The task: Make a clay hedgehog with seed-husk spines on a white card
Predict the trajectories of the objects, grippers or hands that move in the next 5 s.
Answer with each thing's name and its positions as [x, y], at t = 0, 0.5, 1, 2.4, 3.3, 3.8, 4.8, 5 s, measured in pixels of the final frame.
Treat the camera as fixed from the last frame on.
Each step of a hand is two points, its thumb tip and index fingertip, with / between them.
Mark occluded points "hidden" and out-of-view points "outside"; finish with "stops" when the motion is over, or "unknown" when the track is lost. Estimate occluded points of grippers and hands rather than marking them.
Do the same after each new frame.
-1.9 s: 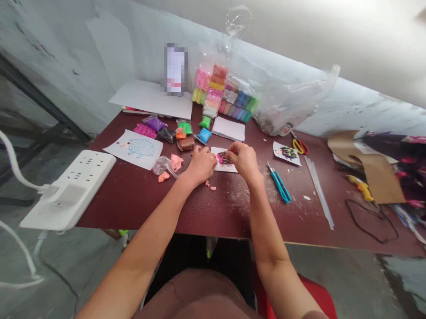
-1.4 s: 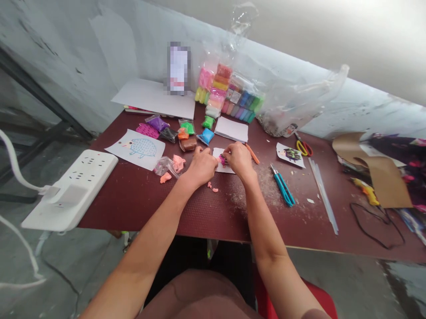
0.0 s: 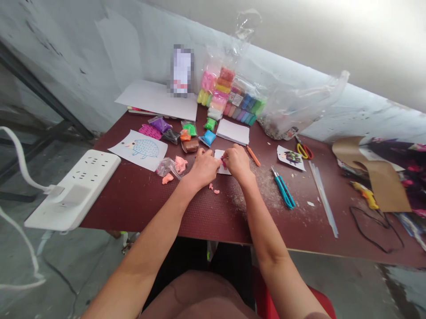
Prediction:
clear plastic bag of seed husks: [295, 113] [295, 113] [295, 113] [295, 113] [295, 113] [290, 117] [284, 133] [283, 135]
right hand: [226, 156]/[225, 158] [231, 152]/[227, 153] [229, 154]/[226, 155] [228, 158]/[225, 160] [268, 130]/[268, 125] [260, 137]/[260, 136] unknown

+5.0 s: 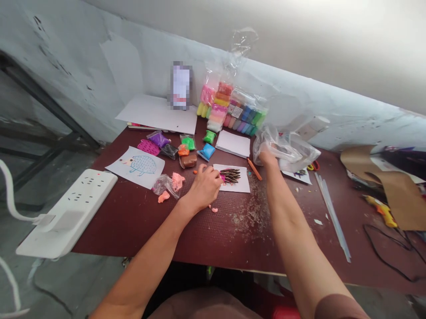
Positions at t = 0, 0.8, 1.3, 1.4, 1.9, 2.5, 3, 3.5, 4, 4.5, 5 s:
dark seed husk: hidden [257, 193] [252, 192] [246, 189] [225, 175] [224, 173] [224, 173] [225, 173] [224, 173] [224, 173] hidden
right hand: [260, 147]/[256, 147] [260, 195]/[256, 193] [252, 194]/[255, 197] [247, 194]/[246, 192] [230, 175]/[227, 176] [228, 174]/[226, 176] [228, 173]/[225, 175] [229, 174]/[227, 175] [228, 173]/[226, 175] [229, 173]/[226, 174] [256, 183]/[252, 181]

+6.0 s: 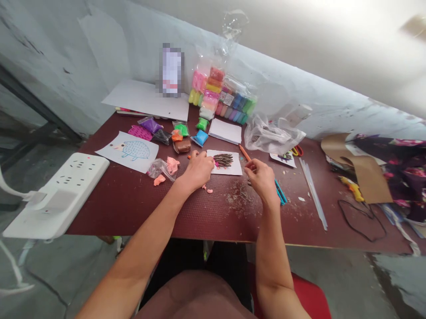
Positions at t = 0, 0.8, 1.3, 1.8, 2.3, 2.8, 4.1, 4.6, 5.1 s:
dark seed husk: [245, 168] [220, 160] [219, 160] [218, 160] hidden hidden hidden hidden hidden
left hand: [209, 167]/[211, 173] [209, 167]/[212, 172] [209, 167]/[212, 172] [210, 167]/[212, 172] [210, 167]/[211, 173] [212, 168]/[211, 172] [213, 168]/[213, 171] [215, 165]/[215, 169] [202, 151]/[204, 154]
right hand: [246, 169]/[243, 169] [226, 159]/[223, 162] [222, 159]/[221, 162] [221, 161]/[219, 163] [246, 160]/[242, 159] [248, 158]/[244, 156] [240, 157]/[237, 155] [243, 156]/[240, 153] [244, 151]/[241, 154]

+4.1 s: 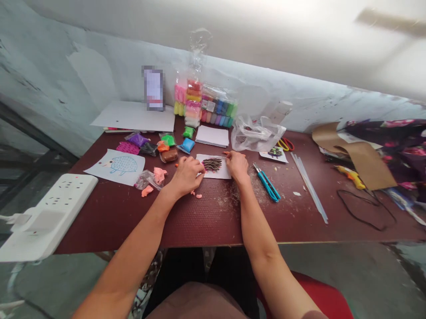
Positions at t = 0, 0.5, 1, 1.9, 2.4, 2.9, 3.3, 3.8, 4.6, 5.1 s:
opened packet of green clay: [168, 139] [168, 139] [168, 139] [168, 139] [168, 138] [173, 129] [188, 153] [189, 160] [192, 168] [191, 169]
left hand: [201, 173]/[202, 176] [203, 169]/[204, 173] [188, 157]/[191, 160] [173, 155]/[180, 157] [173, 157]/[180, 156] [168, 149]/[176, 147] [192, 147]/[194, 150] [200, 162]/[194, 163] [199, 169]/[198, 170] [201, 165]/[194, 172]
right hand: [229, 158]/[226, 157] [231, 157]/[228, 155] [230, 152]/[228, 155] [198, 166]/[195, 169] [176, 142]/[174, 144] [179, 130]/[178, 134] [197, 153]/[195, 150] [197, 157]/[201, 162] [201, 165]/[199, 165] [198, 170]/[196, 166]

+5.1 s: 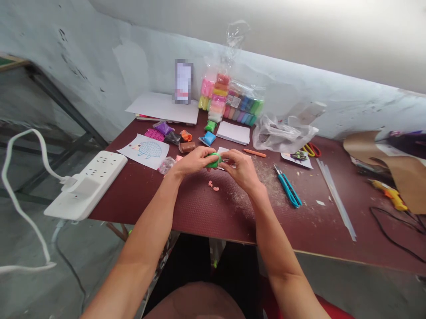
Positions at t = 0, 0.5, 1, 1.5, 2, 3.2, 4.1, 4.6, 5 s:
opened packet of green clay: [214, 160] [213, 153] [216, 155] [213, 156] [199, 147] [187, 152] stops
small bit of green clay: hidden hidden hidden hidden [240, 145] [226, 154] stops
left hand: [224, 157]/[215, 164] [222, 145]/[215, 153] [224, 154]/[219, 159] [223, 154]/[219, 153] [198, 150]/[203, 150] [230, 155]/[227, 158] [228, 147]/[222, 151] [228, 150]/[227, 149] [229, 153]/[230, 153]
right hand: [219, 164]/[217, 160] [218, 158]/[215, 161] [222, 157]/[220, 154] [221, 155]/[221, 161] [242, 140]/[240, 148] [221, 157]/[223, 154] [229, 150]/[230, 151] [227, 152]/[228, 154] [223, 156]/[225, 158]

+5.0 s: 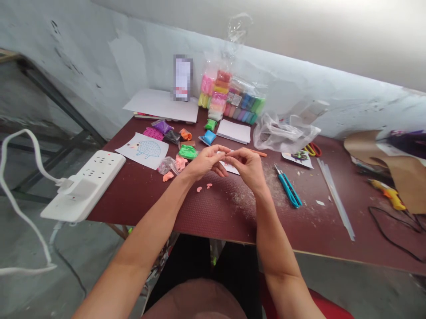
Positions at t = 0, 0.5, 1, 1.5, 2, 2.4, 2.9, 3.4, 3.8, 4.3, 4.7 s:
small bit of green clay: [226, 153] [225, 151] hidden hidden hidden [234, 154] [228, 157] hidden hidden hidden hidden
left hand: [230, 153]/[230, 153] [231, 151]/[224, 159] [235, 153]/[225, 162] [223, 147]/[224, 143] [222, 151]/[225, 155] [227, 154]/[227, 157] [226, 158]/[226, 157] [220, 158]/[220, 161] [216, 160]/[217, 162] stops
right hand: [224, 156]/[225, 158] [225, 154]/[222, 152] [228, 158]/[227, 159] [240, 152]/[239, 153] [237, 151]/[237, 155] [234, 152]/[236, 158] [230, 154]/[232, 160] [248, 151]/[246, 150] [243, 153]/[242, 152] [237, 151]/[237, 152] [237, 151]/[236, 153]

